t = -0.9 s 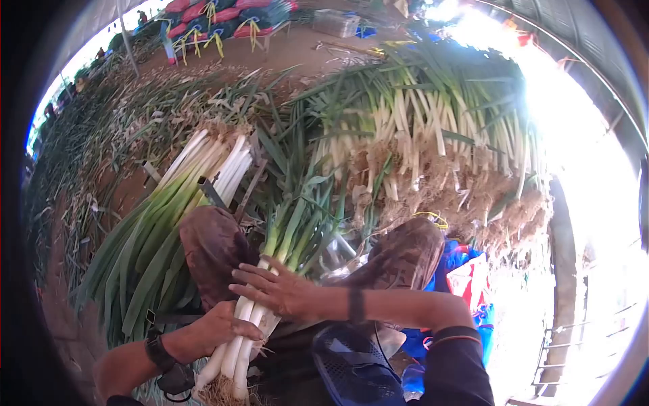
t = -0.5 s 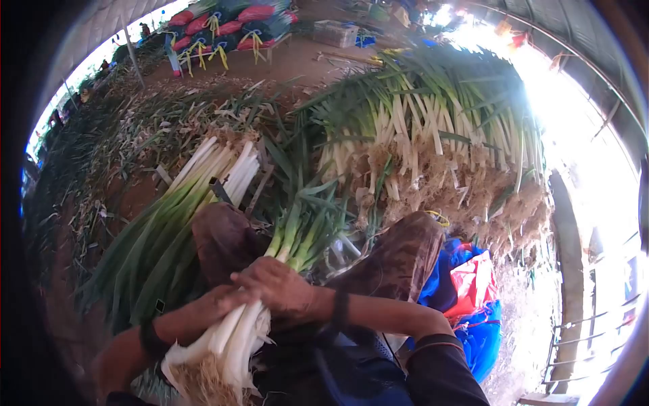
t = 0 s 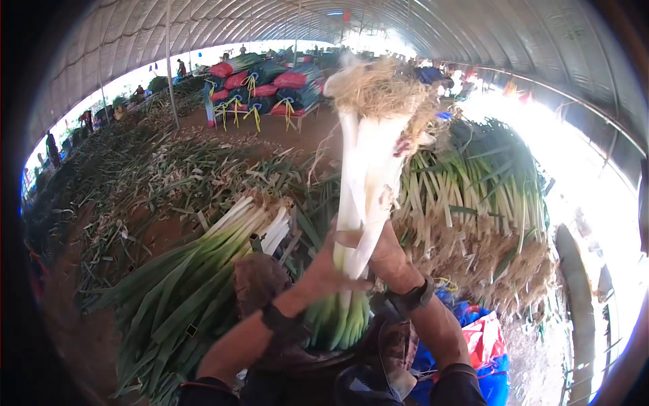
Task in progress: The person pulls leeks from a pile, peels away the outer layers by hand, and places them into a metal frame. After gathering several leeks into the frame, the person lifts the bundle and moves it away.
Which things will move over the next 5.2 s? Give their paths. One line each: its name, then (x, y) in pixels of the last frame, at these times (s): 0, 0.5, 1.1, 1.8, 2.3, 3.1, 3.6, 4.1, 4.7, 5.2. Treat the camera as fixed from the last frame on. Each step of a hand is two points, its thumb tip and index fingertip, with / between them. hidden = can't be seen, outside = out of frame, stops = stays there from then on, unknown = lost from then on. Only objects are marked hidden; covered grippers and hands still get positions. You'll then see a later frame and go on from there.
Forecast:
bunch of leeks: (355, 244) (363, 238) (351, 243) (365, 246) (373, 257) (367, 258) (369, 264) (343, 210) (106, 155) (145, 220)
left hand: (359, 278)/(353, 229) (373, 271)/(370, 248) (359, 270)/(358, 253) (368, 275)/(366, 257) (373, 284)/(373, 257) (369, 282)/(370, 264) (371, 284)/(371, 269) (354, 239)/(343, 207) (126, 98)/(118, 77) (143, 241)/(142, 223)
right hand: (345, 236)/(342, 212) (376, 212)/(398, 157) (458, 172)/(456, 155) (474, 120)/(474, 113) (486, 114)/(483, 115) (523, 162)/(516, 158) (410, 246)/(408, 240) (503, 217)/(498, 207) (374, 211)/(372, 193) (355, 234)/(346, 223)

